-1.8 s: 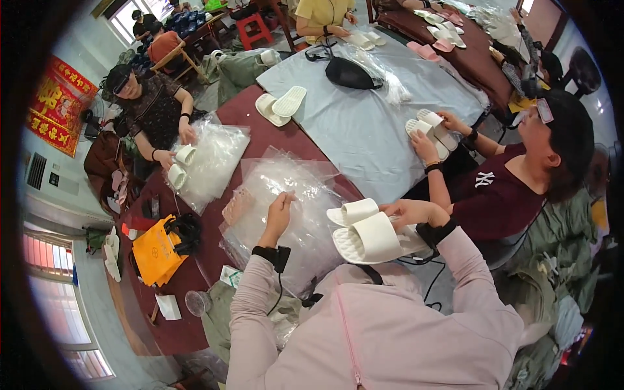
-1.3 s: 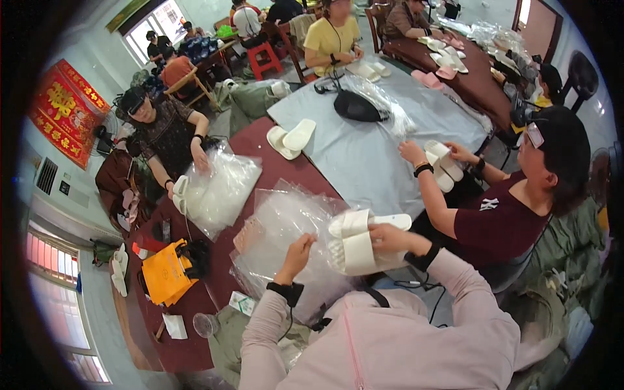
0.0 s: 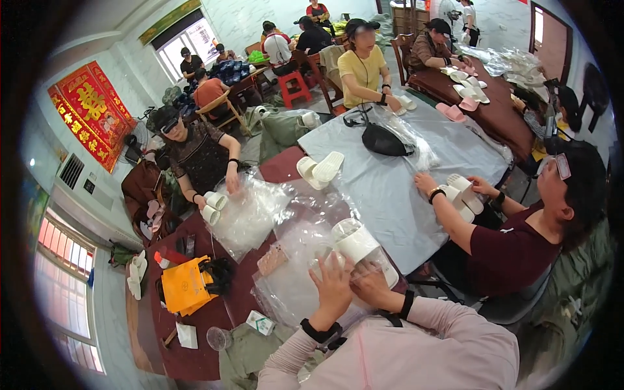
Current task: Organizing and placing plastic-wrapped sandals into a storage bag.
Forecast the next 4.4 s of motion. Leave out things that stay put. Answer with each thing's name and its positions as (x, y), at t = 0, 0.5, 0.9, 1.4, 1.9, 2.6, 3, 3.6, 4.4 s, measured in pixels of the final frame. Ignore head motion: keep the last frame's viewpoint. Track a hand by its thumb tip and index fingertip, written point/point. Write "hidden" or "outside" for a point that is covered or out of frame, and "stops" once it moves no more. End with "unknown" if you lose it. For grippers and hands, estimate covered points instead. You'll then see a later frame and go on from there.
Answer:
pair of white sandals: (353, 253) (357, 258) (354, 260) (348, 249) (311, 264) (308, 323) (343, 330) (368, 334) outside
clear plastic bag: (322, 234) (329, 233) (331, 238) (335, 241) (317, 272) (305, 323) (344, 332) (368, 334) outside
green woven sack: (253, 359) (253, 359) (253, 359) (253, 359) (253, 359) (253, 359) (253, 359) (281, 377) (279, 374)
left hand: (346, 280)/(346, 258) (330, 278)/(330, 259) (316, 278)/(313, 260) (352, 282)/(353, 262) (332, 305)/(336, 291) (270, 327)/(284, 326) (338, 341)/(343, 337) (335, 367)/(319, 365) outside/(335, 383)
right hand: (351, 283)/(350, 275) (355, 281)/(355, 274) (359, 282)/(359, 274) (351, 277)/(350, 262) (321, 292)/(310, 282) (322, 342)/(304, 304) (359, 324)/(343, 323) (389, 314)/(379, 310) (297, 382)/(286, 384)

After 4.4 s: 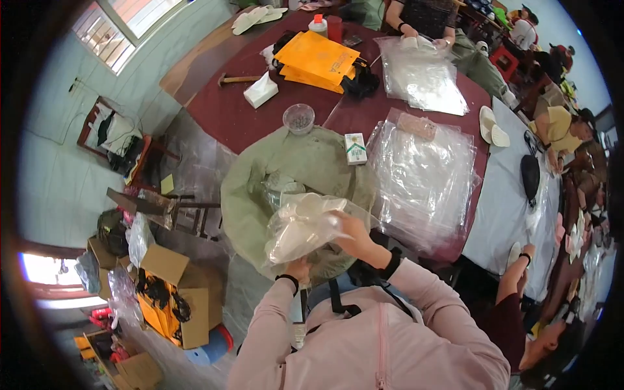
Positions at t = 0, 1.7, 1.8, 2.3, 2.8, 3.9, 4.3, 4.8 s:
pair of white sandals: (304, 226) (325, 224) (325, 224) hidden hidden hidden hidden hidden
clear plastic bag: (307, 228) (325, 224) (325, 224) hidden hidden hidden hidden hidden
green woven sack: (293, 200) (309, 192) (310, 198) (326, 176) stops
stack of clear plastic bags: (422, 180) (422, 180) (422, 180) (418, 176) (407, 175) (414, 177) (412, 173) (420, 177)
left hand: (310, 274)/(313, 256) (295, 246)/(297, 241) (314, 238)/(319, 230) (381, 178)/(365, 154) (375, 180)/(352, 162) (405, 201)/(417, 174) (404, 205)/(413, 185) (421, 170)/(427, 152)
right hand: (336, 228)/(325, 219) (347, 247)/(347, 239) (373, 227)/(375, 216) (437, 212)/(459, 210) (430, 217)/(446, 212) (439, 216)/(461, 215) (417, 194)/(420, 177) (430, 205)/(445, 183)

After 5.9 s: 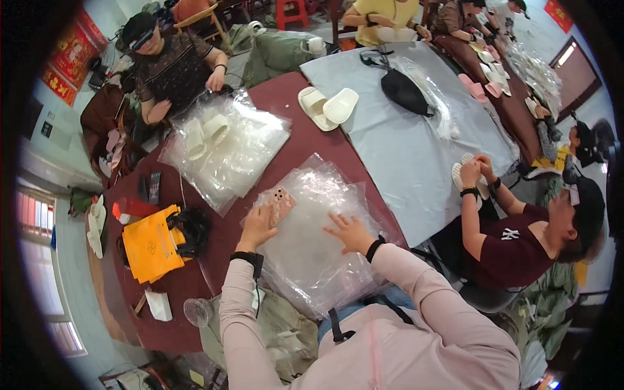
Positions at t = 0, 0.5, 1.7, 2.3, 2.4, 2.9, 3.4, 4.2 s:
pair of white sandals: (328, 107) (328, 107) (320, 113) (347, 164) (361, 172) (389, 175) (405, 205) (391, 221)
pink phone: (277, 207) (272, 219) stops
left hand: (274, 229)/(272, 202) (359, 247)/(342, 226) (361, 259)/(345, 234) (362, 254)/(346, 229) (364, 252)/(346, 228) (360, 266)/(357, 248) (352, 272)/(354, 256) (338, 280)/(330, 264)
right hand: (346, 253)/(324, 227) (338, 222)/(337, 193) (319, 136)/(317, 128) (364, 159)/(353, 153) (378, 166)/(369, 160) (424, 175)/(421, 161) (419, 174)/(418, 164) (417, 225)/(412, 220)

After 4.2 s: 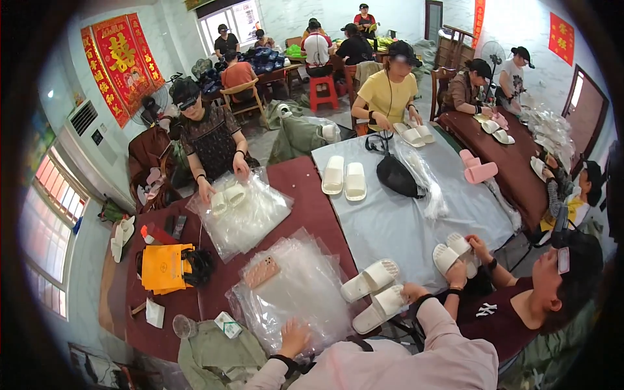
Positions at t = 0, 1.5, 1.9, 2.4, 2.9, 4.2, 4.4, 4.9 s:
pair of white sandals: (375, 294) (372, 281) (373, 280) (375, 277) (375, 289) (336, 327) (338, 318) (354, 314)
clear plastic bag: hidden hidden hidden hidden (296, 290) (300, 282) (306, 281) (308, 282)
left hand: (311, 336)/(307, 321) (307, 343)/(304, 329) (308, 343)/(305, 328) (311, 344)/(312, 329) (315, 337)/(301, 317) (319, 301)/(326, 292) (315, 288)/(324, 281) (328, 304)/(337, 290)
right hand: (404, 300)/(401, 296) (368, 287)/(369, 280) (358, 287)/(364, 278) (363, 278)/(376, 271) (373, 293)/(374, 285) (345, 337)/(335, 325) (347, 329)/(340, 317) (353, 324)/(355, 312)

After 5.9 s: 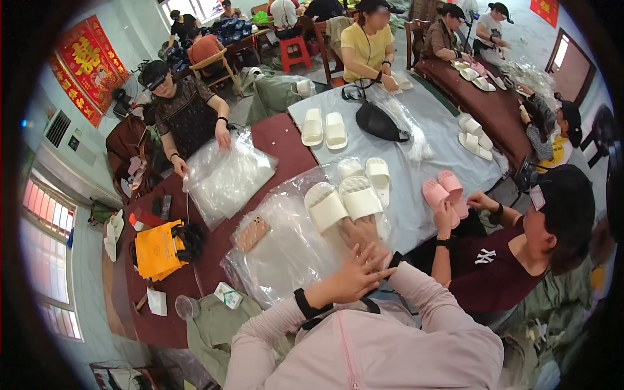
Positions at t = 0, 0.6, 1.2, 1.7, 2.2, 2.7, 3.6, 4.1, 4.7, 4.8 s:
pair of white sandals: (344, 205) (303, 311) (302, 354) (278, 355) (269, 371) (258, 365) (262, 352) (249, 351) (248, 361) (259, 352)
clear plastic bag: (341, 214) (303, 301) (304, 345) (279, 342) (269, 358) (254, 349) (263, 348) (249, 346) (248, 360) (259, 352)
green woven sack: (224, 336) (224, 336) (224, 336) (248, 366) (249, 347) (247, 345) (249, 355) (248, 352) (245, 348) (250, 343)
left hand: (378, 282)/(394, 269) (267, 280)/(275, 278) (285, 351)/(292, 348) (253, 381)/(245, 386) (280, 372)/(279, 379) (281, 389)/(281, 388) (303, 384)/(297, 380) outside outside (238, 387)/(232, 386)
right hand: (340, 230)/(343, 219) (300, 295)/(283, 295) (317, 347)/(287, 341) (267, 332)/(264, 332) (255, 356)/(253, 355) (231, 351)/(230, 346) (258, 341)/(260, 336) (246, 343)/(242, 341) (275, 359)/(256, 348) (297, 365)/(288, 353)

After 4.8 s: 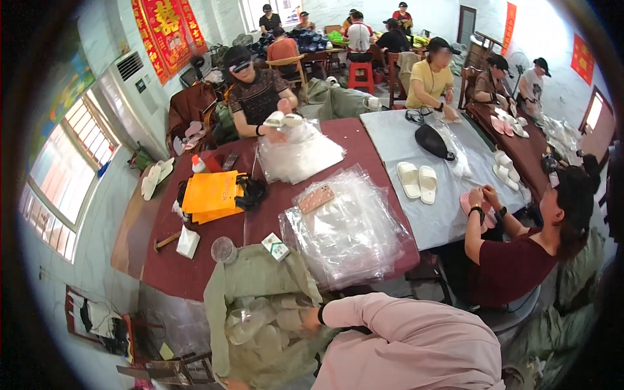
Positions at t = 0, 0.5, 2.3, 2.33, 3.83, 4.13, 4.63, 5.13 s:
pair of white sandals: (417, 182) (417, 182) (401, 184) (400, 184) (363, 239) (363, 238) (361, 235) (359, 233)
pink phone: (316, 199) (316, 199) (316, 199) (316, 199) (311, 197) (291, 200) (297, 215) (289, 210)
green woven sack: (263, 317) (269, 308) (261, 299) stops
left hand: (233, 361)/(226, 358) (255, 332)/(249, 328) (354, 269)/(353, 258) (355, 268)/(354, 256) (314, 214)/(306, 202) (297, 218)/(287, 209) (304, 231)/(292, 221) (296, 225)/(284, 218)
right hand: (315, 340)/(306, 328) (328, 326)/(325, 321) (399, 193)/(398, 189) (400, 193)/(399, 189) (361, 256)/(365, 251) (361, 254)/(366, 247) (358, 247)/(366, 241) (359, 247)/(364, 241)

